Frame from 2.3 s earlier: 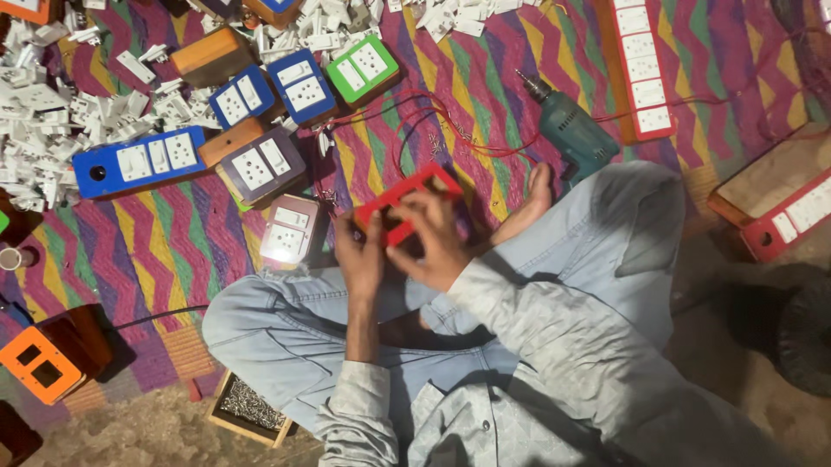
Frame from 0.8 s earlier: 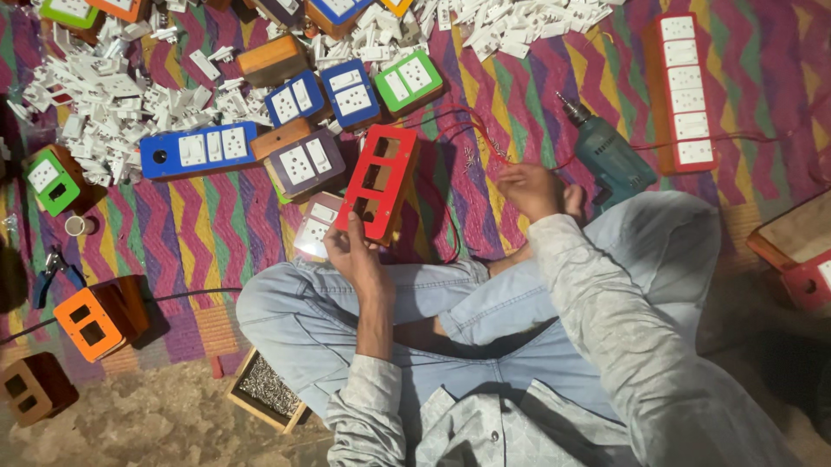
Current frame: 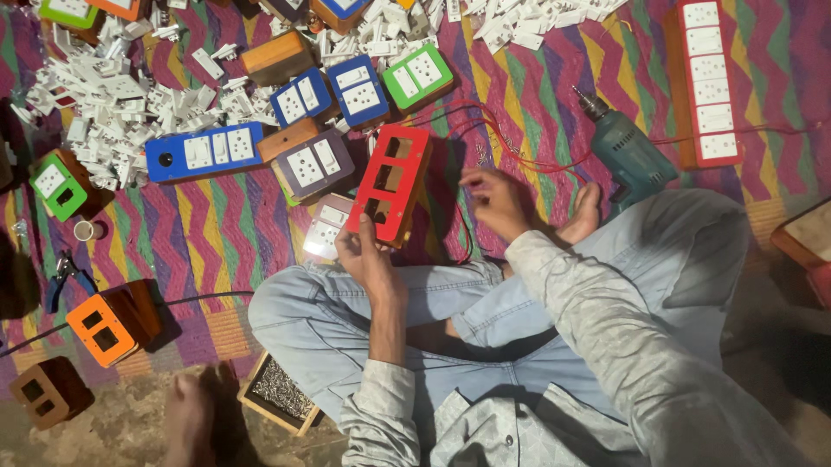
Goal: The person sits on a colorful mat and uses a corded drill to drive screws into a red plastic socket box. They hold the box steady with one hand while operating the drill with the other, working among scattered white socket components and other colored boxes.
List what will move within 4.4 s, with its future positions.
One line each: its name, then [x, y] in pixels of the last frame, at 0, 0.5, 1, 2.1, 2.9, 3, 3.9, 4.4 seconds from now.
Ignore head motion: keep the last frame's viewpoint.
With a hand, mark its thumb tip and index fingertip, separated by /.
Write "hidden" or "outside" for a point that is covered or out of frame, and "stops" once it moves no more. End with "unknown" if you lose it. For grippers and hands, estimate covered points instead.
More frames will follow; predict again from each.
red socket box: [391, 183] [405, 175] [404, 172] [479, 208] [474, 184] [473, 179] [483, 172] [489, 198]
teal corded drill: [628, 153] [628, 153] [628, 153] [628, 153] [628, 153] [628, 153] [653, 24] [597, 103]
left hand: [362, 219]/[357, 217] [373, 209]/[365, 208] [373, 206]/[363, 208] [449, 204]/[426, 189] [480, 219]/[440, 178] [480, 211]/[439, 173] [484, 199]/[462, 158] [486, 203]/[480, 181]
right hand: [471, 195]/[453, 175] [456, 191]/[454, 150] [449, 181]/[443, 123] [498, 143]/[486, 148] [654, 180]/[666, 184] [638, 184]/[648, 186] [681, 63]/[695, 27] [673, 122]/[664, 121]

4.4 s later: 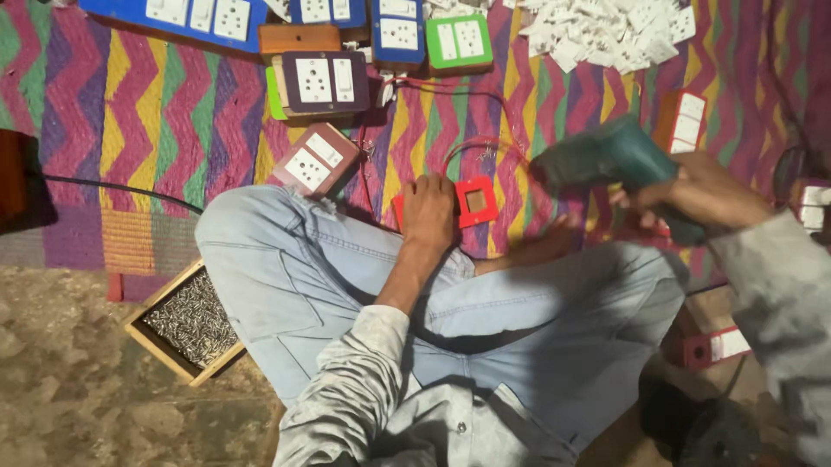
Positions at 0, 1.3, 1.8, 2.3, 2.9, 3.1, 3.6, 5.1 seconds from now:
red socket box: [449, 205] [458, 201] [458, 201] [472, 191] [491, 187] [497, 180] [503, 183] [507, 168]
teal corded drill: [617, 162] [625, 241] [717, 225] [648, 204] [644, 184] [637, 162] [635, 149] [625, 103]
left hand: [444, 208]/[446, 185] [506, 157]/[504, 156] [447, 153]/[453, 156] [459, 203]/[462, 166] [463, 199]/[465, 166] [473, 201]/[467, 165] [473, 192]/[476, 166] [484, 173]/[488, 159]
right hand: [635, 201]/[626, 197] [684, 311]/[671, 284] [737, 296]/[720, 260] [672, 263]/[659, 244] [660, 244]/[652, 231] [657, 225]/[647, 213] [652, 211]/[644, 201] [674, 174]/[666, 170]

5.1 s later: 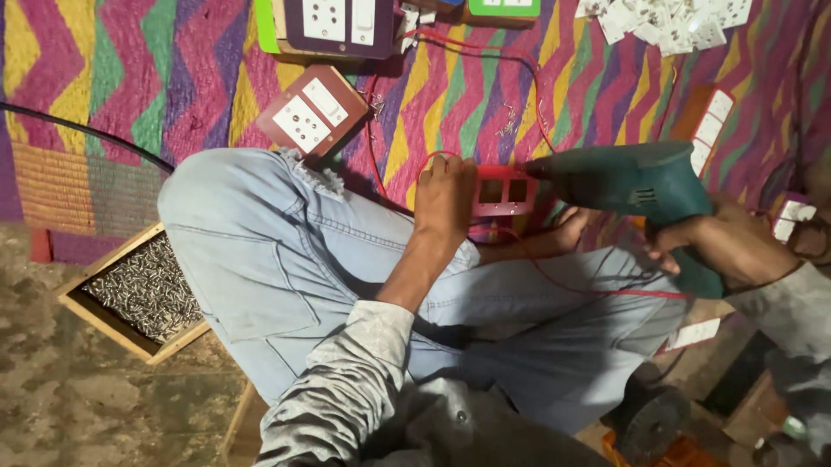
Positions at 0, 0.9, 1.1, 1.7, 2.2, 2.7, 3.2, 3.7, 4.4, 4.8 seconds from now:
red socket box: [486, 191] [461, 195] [470, 190] [477, 197] [482, 200] [481, 208] [488, 205] [486, 186] [485, 184] [483, 177]
teal corded drill: [636, 184] [647, 212] [619, 221] [613, 227] [622, 227] [620, 242] [640, 271] [633, 254] [624, 241] [618, 227]
left hand: [460, 188]/[466, 173] [435, 191]/[427, 171] [476, 196]/[474, 169] [500, 179]/[500, 175] [524, 170]/[511, 170] [489, 221]/[497, 181] [480, 214]/[491, 181] [483, 193]/[492, 158] [482, 187]/[491, 152] [475, 184]/[489, 154]
right hand: [659, 242]/[650, 233] [646, 260]/[639, 234] [623, 265]/[612, 247] [622, 272]/[613, 259] [629, 273]/[616, 260] [621, 282]/[615, 270] [640, 316]/[631, 298] [637, 308]/[623, 282] [633, 293]/[619, 278] [632, 283]/[637, 284]

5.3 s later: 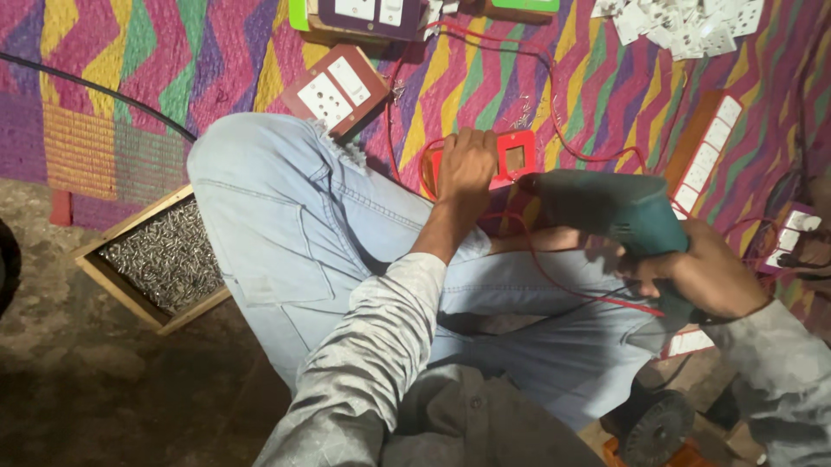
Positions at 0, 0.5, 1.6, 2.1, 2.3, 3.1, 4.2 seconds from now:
red socket box: [486, 161] [485, 147] [491, 145] [497, 156] [505, 159] [525, 164] [512, 163]
teal corded drill: [618, 211] [624, 197] [627, 202] [641, 225] [679, 237] [636, 184] [637, 171]
left hand: [475, 175]/[489, 146] [496, 154]/[493, 137] [495, 160]/[496, 134] [466, 180]/[471, 128] [461, 185]/[462, 145] [488, 161]/[497, 146] [492, 161]/[494, 146]
right hand: [641, 271]/[628, 261] [662, 244]/[668, 221] [638, 264]/[638, 252] [642, 270]/[632, 259] [673, 285]/[667, 272] [637, 235]/[629, 226] [640, 226]/[638, 216]

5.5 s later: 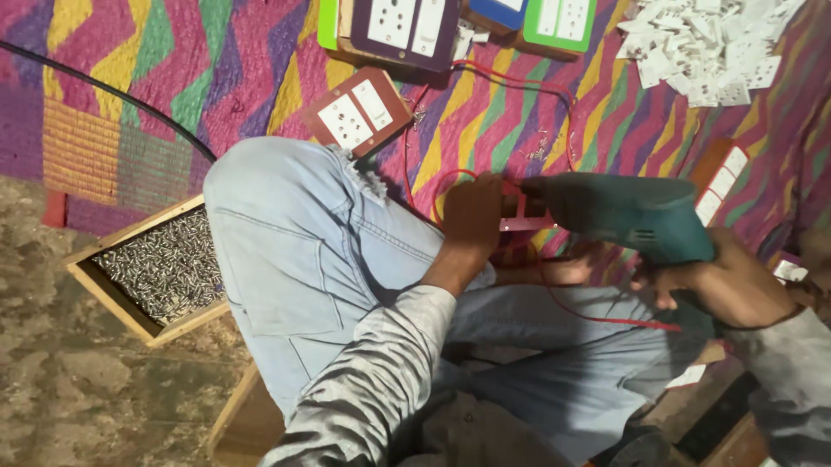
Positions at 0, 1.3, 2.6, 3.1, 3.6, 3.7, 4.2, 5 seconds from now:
red socket box: [514, 205] [531, 214] [541, 219] [543, 219] [539, 223] [537, 222] [528, 212] [527, 211]
teal corded drill: [631, 215] [684, 256] [665, 272] [670, 271] [676, 279] [683, 285] [659, 257] [649, 231]
left hand: [494, 202]/[496, 189] [514, 232]/[519, 197] [511, 211]/[515, 200] [514, 210]/[522, 193] [499, 254]/[511, 202] [495, 249]/[506, 203] [494, 222]/[504, 198] [505, 203]/[508, 194]
right hand: [661, 284]/[650, 271] [683, 315]/[676, 295] [668, 313]/[661, 299] [671, 312]/[662, 300] [670, 308]/[663, 301] [679, 319]/[672, 309] [665, 310]/[657, 296] [649, 285]/[647, 273]

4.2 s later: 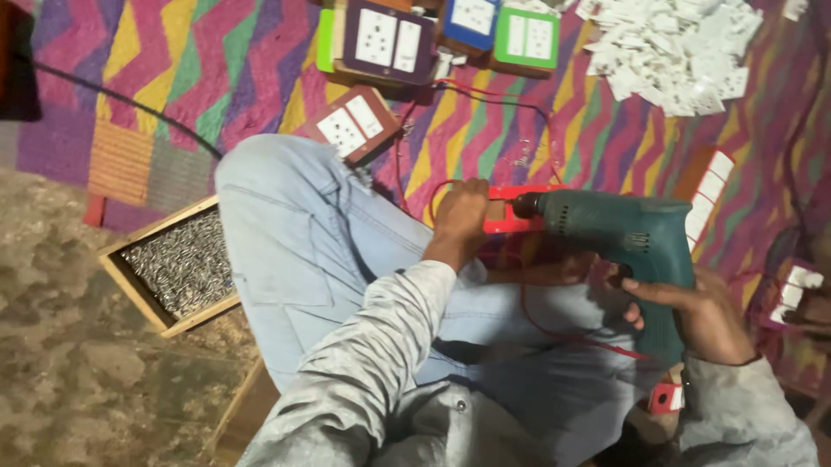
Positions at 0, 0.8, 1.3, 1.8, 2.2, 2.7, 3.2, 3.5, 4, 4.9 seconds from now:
red socket box: [506, 209] [502, 204] [503, 205] [505, 202] [505, 202] [506, 203] [507, 202] [517, 202] [526, 208] [523, 214]
teal corded drill: [626, 233] [611, 208] [611, 209] [603, 181] [600, 181] [603, 177] [641, 203] [679, 235] [660, 257] [658, 262]
left hand: [475, 220]/[483, 196] [481, 198]/[483, 189] [482, 204]/[484, 191] [485, 194]/[485, 188] [480, 200]/[484, 189] [483, 205]/[485, 188] [493, 219]/[486, 189] [499, 189]/[500, 185] [506, 196]/[501, 189] [506, 230]/[494, 183]
right hand: [635, 284]/[630, 274] [616, 259]/[616, 250] [621, 259]/[617, 253] [643, 235]/[641, 228] [640, 236]/[644, 231] [640, 230]/[647, 226] [658, 260]/[650, 251] [681, 283]/[675, 272] [663, 299]/[656, 288] [659, 302]/[652, 294]

